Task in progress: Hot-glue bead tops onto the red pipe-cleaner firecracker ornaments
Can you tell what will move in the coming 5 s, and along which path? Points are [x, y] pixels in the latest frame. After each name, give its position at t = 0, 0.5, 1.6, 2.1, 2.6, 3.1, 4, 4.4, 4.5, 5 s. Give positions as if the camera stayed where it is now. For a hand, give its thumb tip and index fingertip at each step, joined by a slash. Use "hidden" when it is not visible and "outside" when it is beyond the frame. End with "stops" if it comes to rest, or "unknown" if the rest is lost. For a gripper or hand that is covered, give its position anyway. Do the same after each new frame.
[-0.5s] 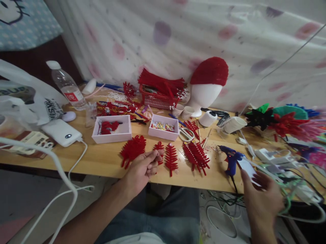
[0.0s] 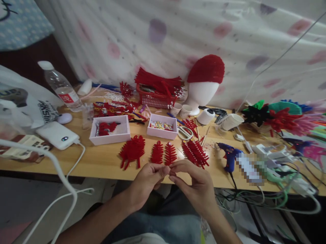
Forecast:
red pipe-cleaner firecracker ornament: [157, 153] [158, 150] [157, 150] [158, 150] [158, 149] [158, 150] [159, 152] [174, 150] [171, 148] [177, 157]
red pipe-cleaner firecracker ornament: [170, 154] [170, 154] [170, 154] [170, 154] [170, 154] [170, 154] [170, 154] [183, 158] stops
left hand: [172, 167]/[169, 181] [160, 162]/[159, 157] [159, 162]/[158, 156] [159, 162]/[157, 158] [159, 162]/[157, 158] [159, 160]/[158, 155] [138, 156]/[138, 162] [136, 154]/[133, 148] [135, 155]/[131, 148] [132, 155]/[128, 152]
right hand: [171, 175]/[170, 173] [165, 144]/[161, 144] [167, 147]/[159, 142] [167, 147]/[160, 142] [167, 146]/[160, 143] [173, 148]/[171, 148] [161, 166]/[160, 170] [176, 167]/[174, 170] [177, 166]/[174, 169] [187, 170]/[189, 168]

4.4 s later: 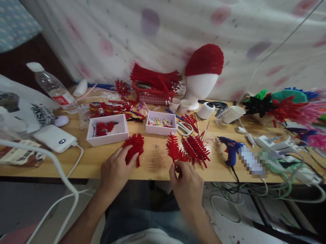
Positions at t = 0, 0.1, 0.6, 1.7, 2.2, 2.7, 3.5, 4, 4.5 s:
blue hot glue gun: [232, 146] [232, 146] [232, 146] [232, 146] [232, 146] [232, 146] [245, 145] [187, 142] [173, 140]
red pipe-cleaner firecracker ornament: [173, 147] [170, 145] [176, 154] stops
red pipe-cleaner firecracker ornament: [131, 146] [132, 147] [131, 147] [157, 152] [157, 153] [157, 151] [157, 148] stops
left hand: [134, 153]/[131, 148] [134, 154]/[129, 147] [130, 155]/[126, 152] [155, 154]/[155, 156] [155, 160]/[154, 154] [159, 158]/[155, 150] [160, 153]/[155, 151] [159, 155]/[159, 149] [159, 153]/[158, 151]
right hand: [176, 164]/[174, 168] [176, 163]/[174, 166] [188, 167]/[190, 164] [166, 171]/[165, 168] [213, 172]/[218, 172] unknown

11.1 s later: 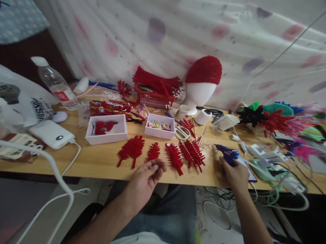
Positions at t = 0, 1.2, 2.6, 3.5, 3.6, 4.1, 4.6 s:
left hand: [157, 167]/[159, 161] [161, 159]/[160, 168] [155, 161]/[153, 155] [155, 162]/[154, 154] [155, 162]/[153, 155] [155, 161]/[153, 156] [155, 161]/[153, 158]
right hand: [219, 156]/[222, 162] [161, 168]/[158, 167] [159, 141]/[156, 141] [160, 152]/[155, 145] [160, 153]/[155, 145] [163, 153]/[157, 145] [161, 155]/[156, 143]

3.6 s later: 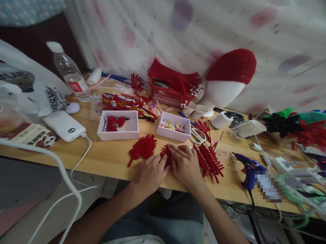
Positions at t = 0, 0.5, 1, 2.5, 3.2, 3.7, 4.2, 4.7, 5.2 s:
red pipe-cleaner firecracker ornament: [166, 153] [166, 153] [167, 154] [172, 157] [178, 158] stops
red pipe-cleaner firecracker ornament: [148, 146] [148, 146] [148, 146] [148, 146] [148, 146] [148, 148] [163, 159] [165, 161] [165, 161]
left hand: [167, 166]/[165, 157] [167, 165]/[165, 159] [167, 166]/[165, 161] [146, 159]/[149, 164] [135, 157]/[139, 160] [138, 155]/[131, 159] [141, 152]/[149, 154] [151, 160]/[156, 157] [157, 163]/[151, 174]
right hand: [174, 157]/[168, 147] [176, 158]/[170, 148] [175, 160]/[170, 146] [177, 172]/[176, 178] [178, 171]/[179, 177] [147, 164]/[148, 167] [163, 177]/[163, 182] [259, 194]/[258, 192] [242, 168]/[243, 174]

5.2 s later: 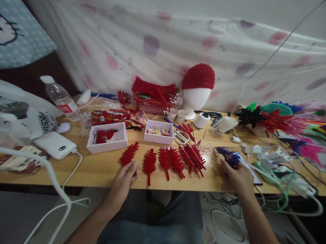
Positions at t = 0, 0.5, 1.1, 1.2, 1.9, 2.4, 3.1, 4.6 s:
blue hot glue gun: [231, 157] [237, 161] [167, 148] stops
left hand: [140, 165]/[136, 177] [151, 167]/[152, 164] [153, 166]/[152, 161] [153, 166]/[152, 161] [152, 166]/[152, 161] [152, 166]/[152, 162] [150, 167]/[151, 163] [152, 165]/[152, 162]
right hand: [220, 160]/[223, 166] [223, 163]/[222, 165] [165, 153]/[168, 159] stops

